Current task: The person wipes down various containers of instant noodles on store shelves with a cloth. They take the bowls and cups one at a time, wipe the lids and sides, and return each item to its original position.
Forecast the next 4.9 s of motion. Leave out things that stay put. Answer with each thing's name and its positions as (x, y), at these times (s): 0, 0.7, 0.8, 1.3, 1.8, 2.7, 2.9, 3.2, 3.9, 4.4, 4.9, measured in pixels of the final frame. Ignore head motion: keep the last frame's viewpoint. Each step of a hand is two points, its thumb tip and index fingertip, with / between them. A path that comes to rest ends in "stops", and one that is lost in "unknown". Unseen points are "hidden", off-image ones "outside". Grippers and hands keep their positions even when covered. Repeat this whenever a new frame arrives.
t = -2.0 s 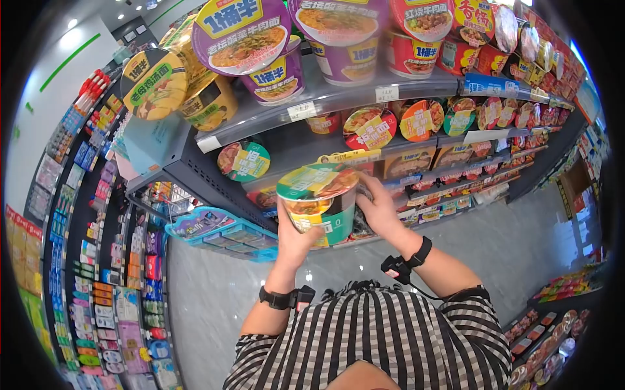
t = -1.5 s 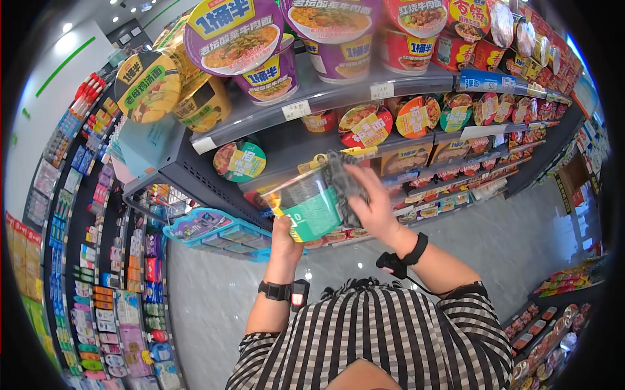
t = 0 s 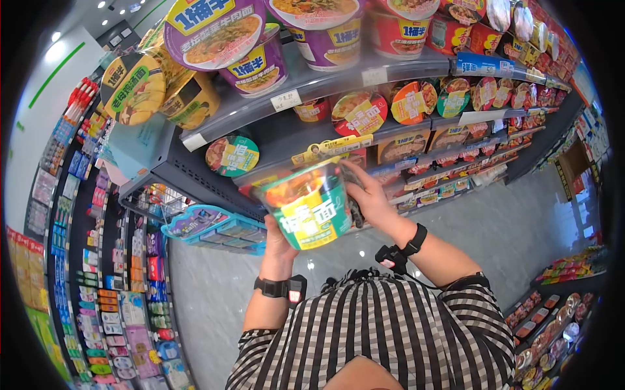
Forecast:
green instant noodle bowl: (307, 206) (288, 175) (287, 175) (278, 174) (284, 174) (275, 182) (277, 183) (275, 188) (311, 191) (303, 190) (303, 206)
gray patterned cloth: (353, 200) (330, 173) (321, 181) (325, 185) (326, 184) (348, 189) (357, 185) (372, 206) (358, 240) (333, 244) (338, 243)
left hand: (264, 219)/(295, 194) (260, 188)/(293, 169) (262, 189)/(294, 171) (251, 190)/(282, 170) (259, 190)/(289, 172) (249, 195)/(278, 173) (251, 195)/(280, 175) (278, 206)/(257, 191) (320, 228)/(276, 191) (290, 205)/(268, 177) (287, 228)/(291, 201)
right hand: (347, 187)/(340, 162) (332, 203)/(323, 178) (329, 206)/(314, 192) (336, 207)/(317, 192) (337, 203)/(318, 186) (366, 209)/(348, 190) (371, 205)/(356, 184) (377, 210)/(366, 182) (342, 224)/(331, 211) (324, 231)/(318, 216) (327, 234)/(327, 225)

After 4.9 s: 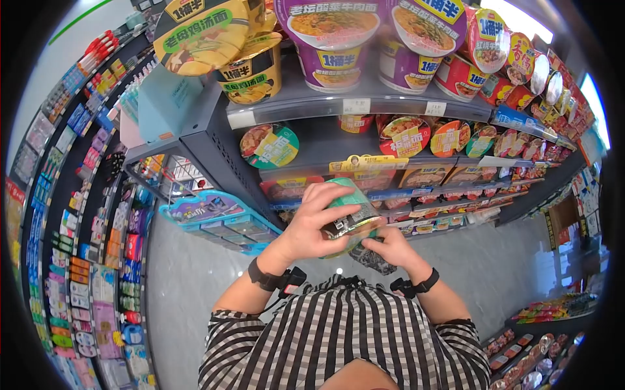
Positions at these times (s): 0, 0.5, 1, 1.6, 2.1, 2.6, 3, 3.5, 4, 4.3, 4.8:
green instant noodle bowl: (347, 214) (342, 155) (328, 144) (326, 141) stops
red instant noodle bowl: (404, 136) (404, 136) (404, 136) (404, 136) (404, 136) (404, 136) (408, 138) (430, 154) (398, 238) (393, 257) (408, 263)
gray patterned cloth: (371, 256) (369, 203) (361, 176) (358, 182) (356, 190) (418, 190) (424, 177) (440, 204) (440, 256) (410, 247) (420, 238)
left hand: (342, 234)/(356, 208) (318, 172)/(313, 142) (305, 147)/(294, 128) (306, 145)/(294, 130) (304, 152)/(290, 131) (379, 171)/(373, 142) (400, 149)/(383, 123) (437, 194)/(437, 158) (391, 251)/(371, 221) (388, 265)/(371, 243) (398, 269)/(380, 246)
right hand: (363, 246)/(362, 237) (364, 181)/(367, 182) (350, 153)/(355, 157) (347, 164)/(355, 140) (350, 169)/(361, 147) (425, 168)/(424, 163) (426, 155)/(420, 145) (441, 192)/(433, 167) (440, 243)/(438, 221) (407, 255)/(411, 228) (424, 251)/(418, 228)

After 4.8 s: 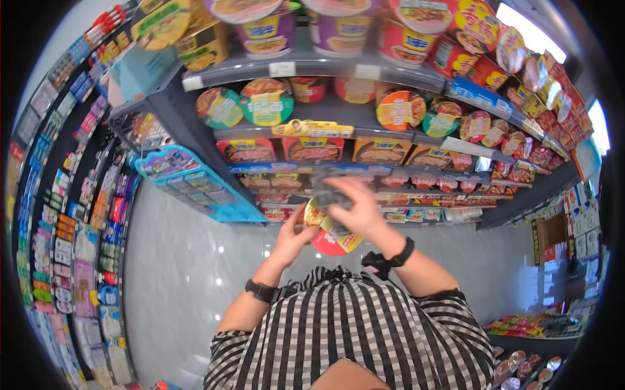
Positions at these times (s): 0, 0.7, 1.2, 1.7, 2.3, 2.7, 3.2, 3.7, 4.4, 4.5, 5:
red instant noodle bowl: (331, 226) (336, 210) (343, 211) (329, 214) (338, 217) (339, 223) (316, 185) (348, 226) (349, 213) (348, 214) (321, 208)
gray patterned cloth: (331, 194) (371, 218) (386, 208) (335, 243) (366, 225) (384, 185) (319, 239) (379, 179) (380, 220) (379, 218) (370, 205)
left hand: (316, 229)/(306, 205) (322, 222)/(307, 201) (317, 219)/(309, 202) (309, 218)/(299, 209) (316, 220)/(308, 203) (318, 222)/(316, 206) (282, 196)/(303, 190) (316, 226)/(327, 214) (327, 209)/(313, 190) (329, 214)/(314, 193) (289, 196)/(309, 192)
right hand: (336, 209)/(330, 183) (380, 230)/(369, 210) (386, 208)/(386, 185) (349, 261)/(334, 238) (375, 241)/(363, 219) (385, 203)/(385, 172) (336, 257)/(321, 250) (382, 196)/(377, 171) (385, 196)/(370, 187) (379, 199)/(369, 187) (368, 226)/(368, 198)

